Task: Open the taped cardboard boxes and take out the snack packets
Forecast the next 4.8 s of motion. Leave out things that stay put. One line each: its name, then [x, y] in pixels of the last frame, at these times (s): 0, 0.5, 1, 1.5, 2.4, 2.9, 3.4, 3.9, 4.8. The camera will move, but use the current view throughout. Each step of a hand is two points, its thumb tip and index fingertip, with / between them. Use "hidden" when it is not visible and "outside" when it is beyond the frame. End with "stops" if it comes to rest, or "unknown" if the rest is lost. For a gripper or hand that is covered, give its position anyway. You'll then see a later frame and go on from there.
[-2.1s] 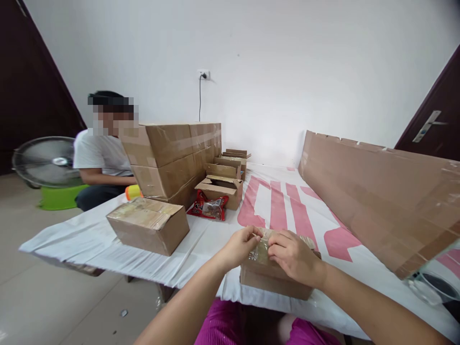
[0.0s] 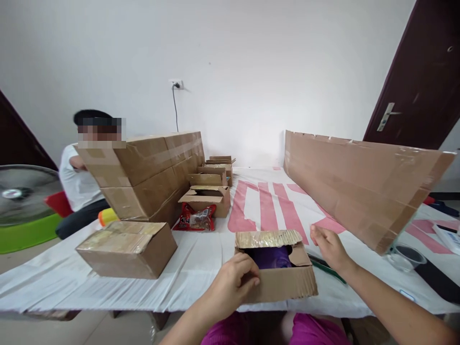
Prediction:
small taped cardboard box: [275, 268] [276, 278] [277, 283] [276, 281] [274, 264] [273, 262] stops
green-handled knife: [325, 267] [325, 267] [325, 267] [325, 267] [325, 267] [325, 267] [315, 249] [283, 233] [283, 241]
left hand: [258, 277]/[260, 281] [270, 286]/[263, 250] [273, 294]/[264, 255] [271, 290]/[265, 256] [271, 266]/[261, 246] [270, 263]/[260, 243] stops
right hand: [312, 226]/[320, 243] [289, 234]/[280, 237] [281, 254]/[280, 251] [283, 253]/[280, 248] [280, 242]/[276, 242] [292, 224]/[289, 223] [315, 251]/[311, 244] [295, 238]/[281, 229] [295, 244]/[281, 237]

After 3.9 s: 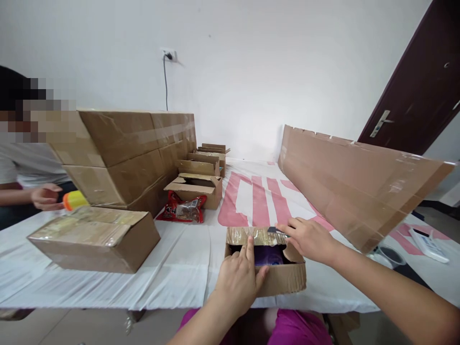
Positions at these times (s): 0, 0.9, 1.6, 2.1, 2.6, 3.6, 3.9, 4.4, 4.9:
green-handled knife: [282, 233] [280, 241] [275, 226] [273, 231] [273, 226] [272, 221] [271, 221] [272, 219] [273, 212]
right hand: [291, 237]/[277, 227] [290, 243]/[275, 235] [285, 231]/[273, 222] [281, 233]/[268, 228] [280, 226]/[269, 223] [267, 225]/[269, 221] [267, 225]/[270, 223] [268, 221]/[273, 219] [269, 226]/[269, 217]

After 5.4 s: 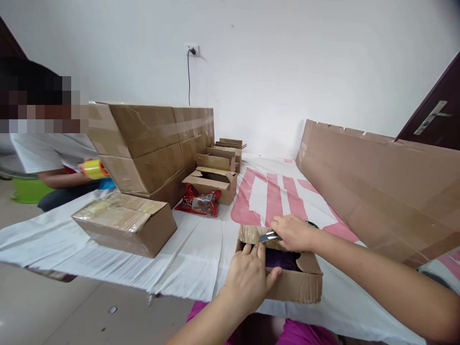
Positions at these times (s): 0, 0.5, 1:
green-handled knife: [275, 235] [295, 239] [333, 243]
right hand: [279, 240]/[275, 233] [294, 246]/[294, 246] [318, 239]/[321, 233]

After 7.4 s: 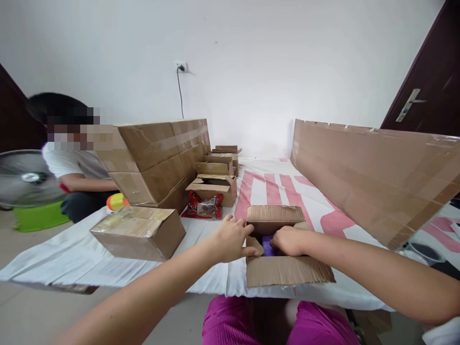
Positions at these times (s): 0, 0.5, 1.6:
small taped cardboard box: [282, 249] [278, 242] [223, 223]
purple packet: [270, 246] [278, 218] [285, 250]
left hand: [262, 252]/[252, 237] [249, 247]/[244, 234] [276, 257]/[265, 238]
right hand: [280, 250]/[277, 254] [289, 208]/[287, 214] [301, 261]/[303, 253]

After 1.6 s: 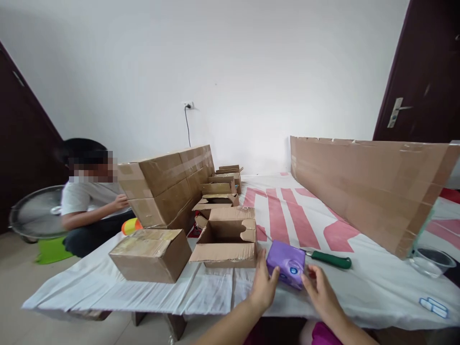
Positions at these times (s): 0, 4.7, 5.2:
purple packet: [286, 264] [211, 230] [212, 230]
left hand: [278, 272]/[268, 253] [221, 245]/[225, 230] [137, 235]/[118, 233]
right hand: [304, 275]/[306, 267] [288, 273]/[289, 263] [286, 275]/[287, 267]

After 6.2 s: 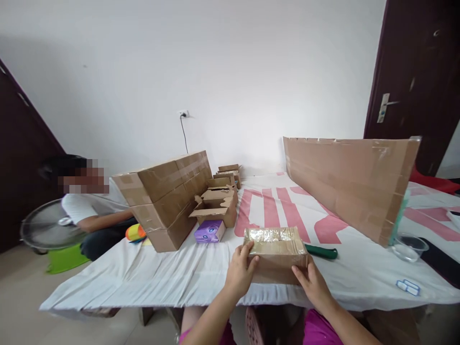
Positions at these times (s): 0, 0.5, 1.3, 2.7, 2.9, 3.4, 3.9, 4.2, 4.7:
small taped cardboard box: [275, 254] [278, 252] [282, 251] [281, 252] [279, 252] [276, 253] [286, 252] [283, 251] [253, 254]
green-handled knife: [321, 251] [329, 252] [302, 226] [295, 235] [304, 233] [322, 239] [302, 256] stops
left hand: [254, 256]/[253, 242] [256, 254]/[255, 245] [243, 240]/[243, 240] [245, 240]/[247, 241] [246, 241]/[247, 242] [239, 251]/[238, 261] [241, 238]/[242, 238] [247, 278]/[245, 229] [225, 239]/[227, 222]
right hand: [294, 264]/[298, 250] [312, 252]/[307, 250] [286, 221]/[281, 212] [289, 230]/[282, 232] [301, 229]/[296, 234] [317, 239]/[316, 237] [294, 234]/[296, 231] [275, 272]/[265, 251] [298, 228]/[301, 227]

